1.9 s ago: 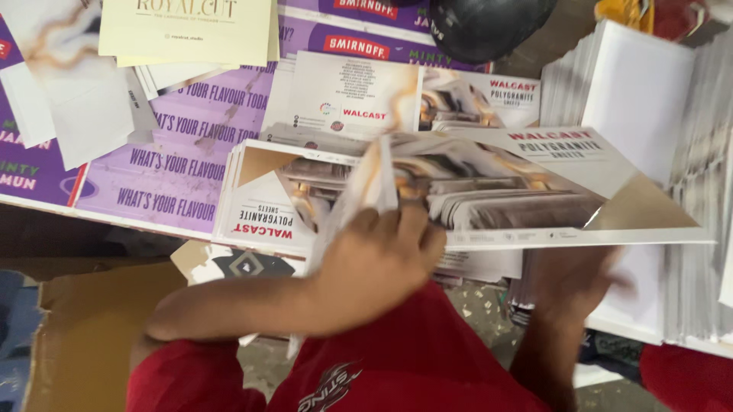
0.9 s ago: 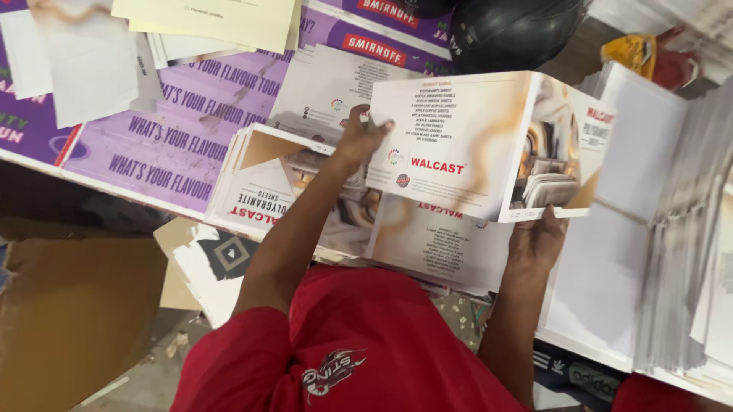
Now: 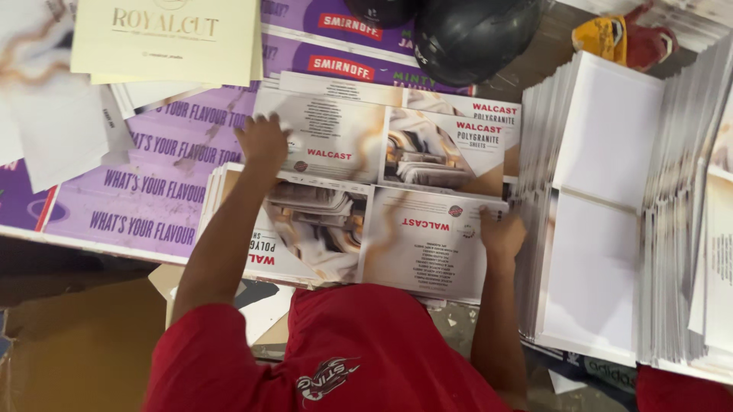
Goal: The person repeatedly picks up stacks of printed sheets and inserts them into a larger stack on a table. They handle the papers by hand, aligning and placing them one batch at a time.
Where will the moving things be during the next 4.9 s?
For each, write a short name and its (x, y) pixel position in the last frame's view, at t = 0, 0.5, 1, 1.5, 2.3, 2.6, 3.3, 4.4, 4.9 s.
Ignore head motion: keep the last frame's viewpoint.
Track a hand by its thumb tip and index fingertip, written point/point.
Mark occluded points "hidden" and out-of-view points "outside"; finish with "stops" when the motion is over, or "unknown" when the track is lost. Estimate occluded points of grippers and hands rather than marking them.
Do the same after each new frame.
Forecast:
Walcast printed cover sheet: (366, 232) (365, 234) (426, 124) (380, 145) (382, 140) (382, 140) (382, 140) (382, 140) hidden
Walcast printed cover sheet: hidden hidden (362, 236) (362, 236) (362, 236) (364, 237) (361, 241) (377, 188) (380, 135)
left hand: (290, 129)/(274, 119) (368, 227)/(363, 180) (378, 100)/(378, 100) (374, 154)/(372, 149) (375, 234)/(372, 193) (375, 239)/(367, 194) (389, 220)/(371, 181) (347, 227)/(357, 198) (344, 152)/(353, 135)
right hand: (483, 210)/(509, 217) (515, 217)/(531, 227) (554, 205)/(649, 191) (396, 210)/(410, 170) (459, 206)/(493, 202) (469, 207)/(488, 205) (482, 211)/(498, 213) (515, 239)/(524, 225) (479, 174)/(492, 166)

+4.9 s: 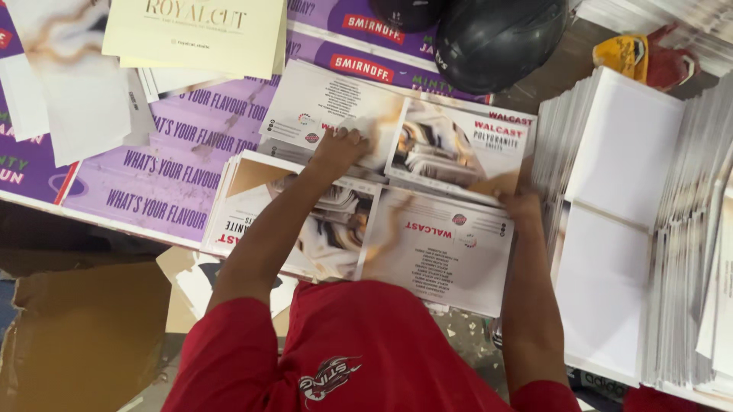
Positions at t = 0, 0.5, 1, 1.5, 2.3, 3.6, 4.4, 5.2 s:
Walcast printed cover sheet: (369, 232) (369, 232) (375, 232) (374, 232) (451, 128) (395, 139) stops
Walcast printed cover sheet: hidden hidden hidden hidden (366, 238) (366, 238) (363, 236) (382, 214)
left hand: (358, 151)/(368, 136) (358, 198)/(352, 184) (362, 201)/(353, 186) (363, 201)/(355, 186) (394, 82)/(397, 77) (384, 223)/(380, 197) (395, 216)/(383, 185) (372, 254)/(383, 235)
right hand: (491, 183)/(504, 176) (488, 211)/(503, 217) (501, 216)/(509, 220) (517, 220)/(523, 223) (502, 219)/(594, 182) (471, 214)/(495, 216) (508, 213)/(508, 225) (497, 241)/(490, 227)

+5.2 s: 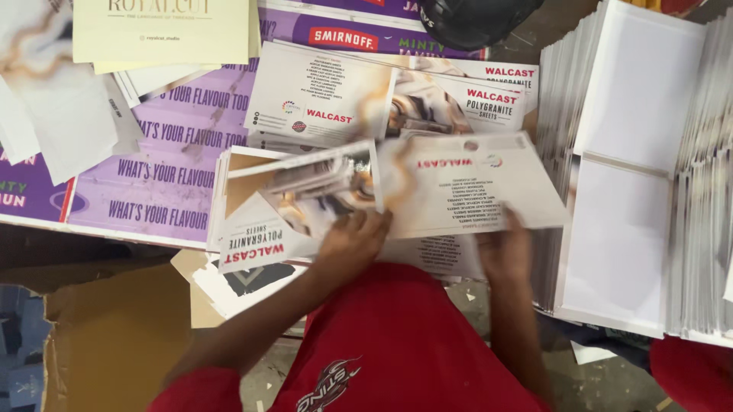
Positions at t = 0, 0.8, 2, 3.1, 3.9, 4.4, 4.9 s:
Walcast printed cover sheet: (380, 192) (433, 92) (393, 112) hidden hidden hidden hidden
Walcast printed cover sheet: (395, 252) (395, 252) (373, 211) (376, 107) (378, 108) (381, 102) (381, 102)
left hand: (376, 233)/(385, 213) (424, 124)/(429, 118) (369, 185)/(357, 167) (408, 139)/(410, 137) (292, 121)/(269, 89) (373, 200)/(366, 172) (383, 195)/(366, 161)

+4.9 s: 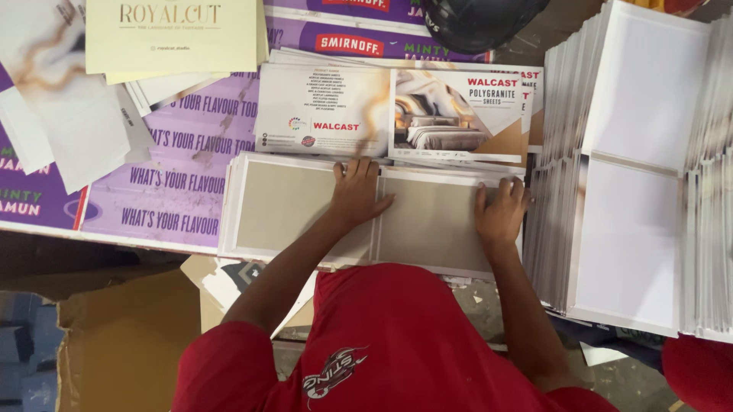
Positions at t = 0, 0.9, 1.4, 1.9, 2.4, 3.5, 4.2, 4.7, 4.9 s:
Walcast printed cover sheet: (378, 217) (384, 189) (387, 192) (395, 114) (396, 120) hidden hidden hidden hidden
stack of Walcast printed covers: hidden hidden hidden hidden (396, 116) (402, 108) (367, 109) (346, 133) (356, 143)
left hand: (392, 199)/(374, 166) (393, 248)/(392, 243) (358, 228)/(367, 204) (353, 152)/(365, 126) (298, 93)/(260, 99) (299, 76)/(290, 58) (201, 113)/(187, 78) (224, 141)/(217, 121) (218, 113)/(218, 111)
right hand: (482, 188)/(503, 182) (590, 225)/(598, 212) (528, 226)/(526, 221) (504, 153)/(532, 151) (482, 107)/(545, 102) (498, 93)/(550, 106) (542, 143)/(537, 92) (469, 161)/(479, 143) (484, 151)/(492, 131)

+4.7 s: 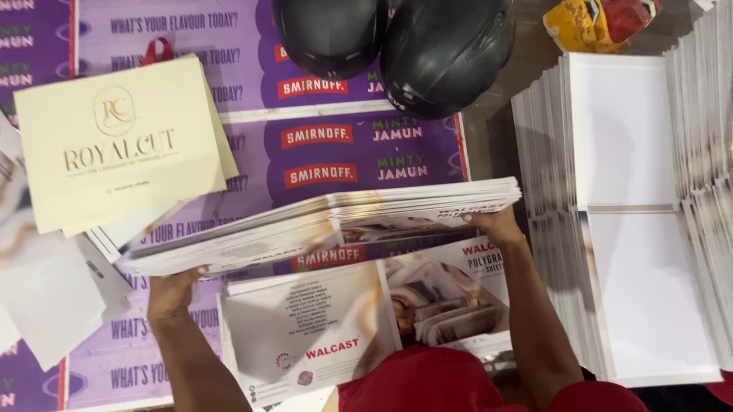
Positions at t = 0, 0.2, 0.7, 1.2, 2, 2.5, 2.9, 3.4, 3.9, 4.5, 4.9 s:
stack of Walcast printed covers: (334, 223) (348, 237) (356, 248) (342, 180) (352, 200) (370, 188) (403, 289) outside outside outside outside
left hand: (209, 265)/(196, 246) (196, 240)/(195, 236) (223, 252)/(214, 234) (225, 244)/(211, 218) (229, 233)/(214, 214) (181, 231)/(151, 197) outside outside outside outside outside
right hand: (463, 219)/(468, 197) (479, 216)/(480, 191) (472, 203)/(484, 180) (465, 187)/(474, 162) (465, 161)/(471, 142) (540, 133)/(530, 104) (551, 130)/(527, 113) (257, 310)/(253, 290) outside outside outside

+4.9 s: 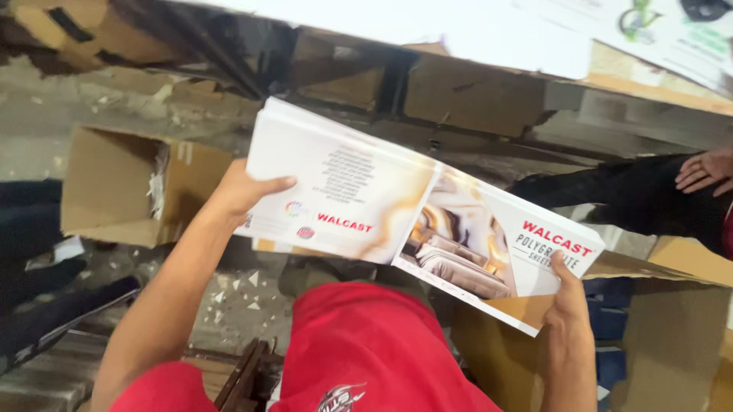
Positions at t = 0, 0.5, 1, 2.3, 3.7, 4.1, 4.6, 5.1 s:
stack of Walcast printed covers: (417, 214) (449, 185) outside outside hidden hidden hidden hidden
left hand: (292, 183)/(288, 167) (317, 180)/(310, 165) outside outside outside outside outside outside
right hand: (556, 253)/(545, 247) (610, 217)/(605, 209) outside outside (345, 159)/(337, 147) (242, 303)/(230, 302) outside outside

